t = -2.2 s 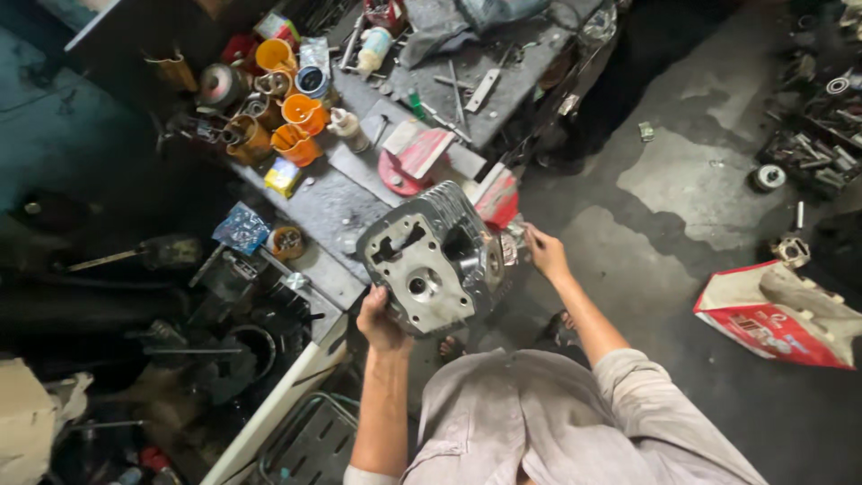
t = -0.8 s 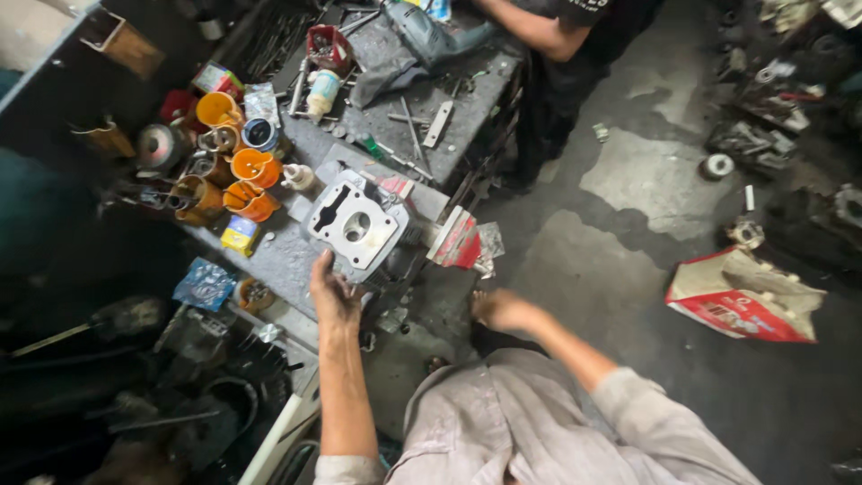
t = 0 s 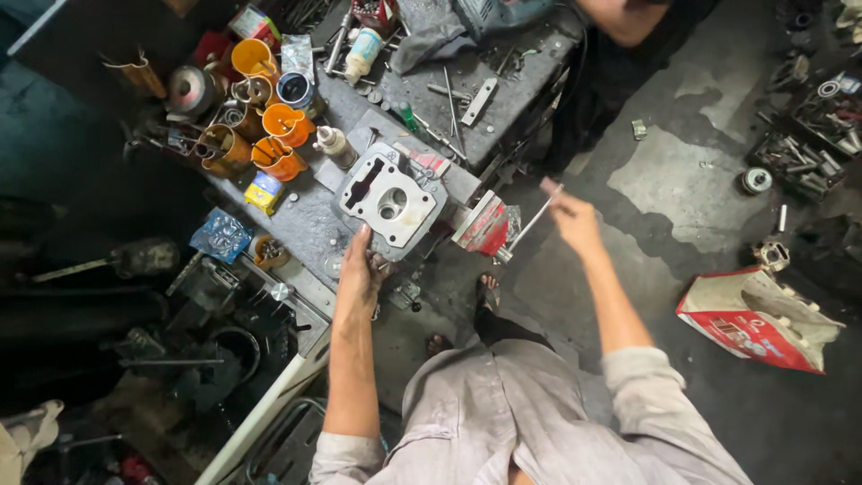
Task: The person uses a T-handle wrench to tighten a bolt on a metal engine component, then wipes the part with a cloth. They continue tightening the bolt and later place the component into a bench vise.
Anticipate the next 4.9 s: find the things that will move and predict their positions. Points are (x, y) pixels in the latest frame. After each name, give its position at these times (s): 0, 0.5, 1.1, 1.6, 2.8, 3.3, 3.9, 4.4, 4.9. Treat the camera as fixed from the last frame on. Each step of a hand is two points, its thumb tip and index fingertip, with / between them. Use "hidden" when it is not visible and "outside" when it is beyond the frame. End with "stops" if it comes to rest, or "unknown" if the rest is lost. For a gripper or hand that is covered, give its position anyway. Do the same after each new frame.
metal engine cylinder head: (391, 201) (395, 205) (397, 197) (398, 198) (403, 192) (408, 187) (394, 200) (435, 225) (387, 217)
steel vise T-handle: (532, 222) (531, 220) (511, 251) (508, 254) (460, 295) (466, 296) (484, 278) (441, 302) (478, 254)
left hand: (363, 230)/(377, 233) (367, 232)/(377, 231) (370, 229)/(377, 225) (369, 229)/(367, 229) (377, 222)/(372, 226) (383, 221)/(375, 225) (367, 231)/(373, 224) (398, 263)/(387, 255) (352, 253)/(352, 237)
right hand: (551, 223)/(547, 219) (543, 219)/(539, 213) (514, 249)/(504, 251) (501, 262)/(497, 258) (467, 316)/(473, 324) (466, 297)/(465, 296) (458, 302)/(459, 314) (436, 311)/(443, 327) (483, 295)/(481, 296)

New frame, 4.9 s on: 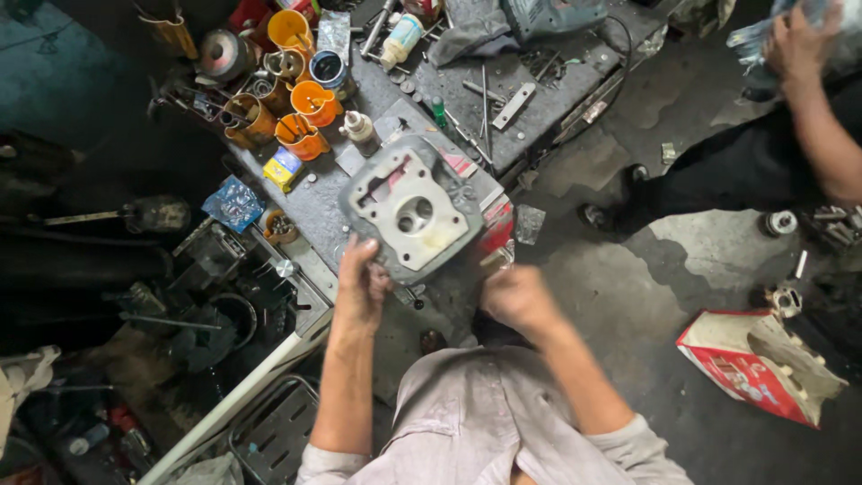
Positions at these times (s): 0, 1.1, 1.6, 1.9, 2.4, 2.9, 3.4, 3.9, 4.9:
metal engine cylinder head: (411, 210) (384, 212) (370, 218) (381, 220) (399, 223) (440, 237) (494, 224) (498, 223) (501, 221)
steel vise T-handle: (496, 259) (539, 218) (535, 215) (465, 278) (468, 279) (540, 205) (553, 190) (553, 190) hidden
left hand: (372, 243)/(372, 225) (345, 254)/(337, 230) (333, 261)/(327, 234) (341, 257)/(343, 227) (355, 263)/(350, 229) (402, 273)/(398, 244) (465, 256)/(444, 240) (472, 255)/(456, 243) (473, 252)/(455, 238)
right hand: (495, 301)/(493, 302) (541, 240)/(539, 232) (539, 243)/(534, 235) (449, 316)/(445, 315) (457, 313)/(454, 312) (548, 204)/(546, 179) (553, 196)/(556, 173) (558, 189)/(560, 168) (537, 230)/(539, 214)

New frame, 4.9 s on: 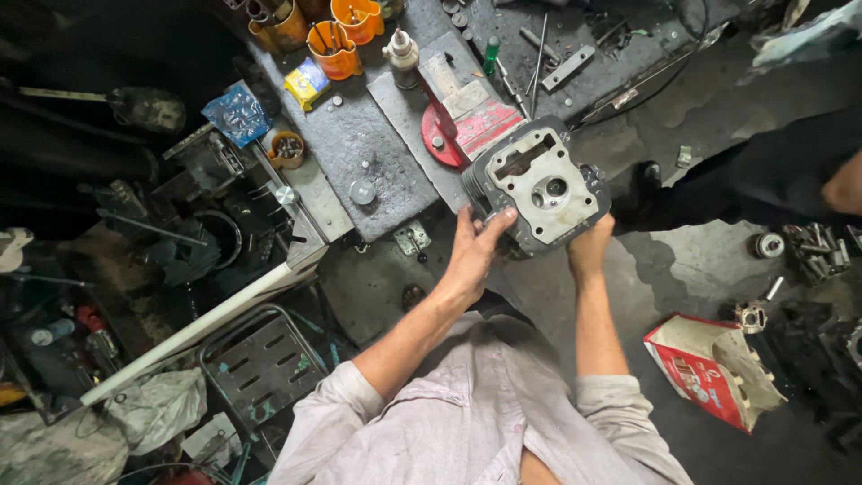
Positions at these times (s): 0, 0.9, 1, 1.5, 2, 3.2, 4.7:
right hand: (567, 205)/(572, 189) (586, 175)/(567, 174) (607, 165)/(588, 167) (581, 184)/(609, 161) (570, 190)/(591, 169) (616, 190)/(598, 169) (518, 248)/(527, 225)

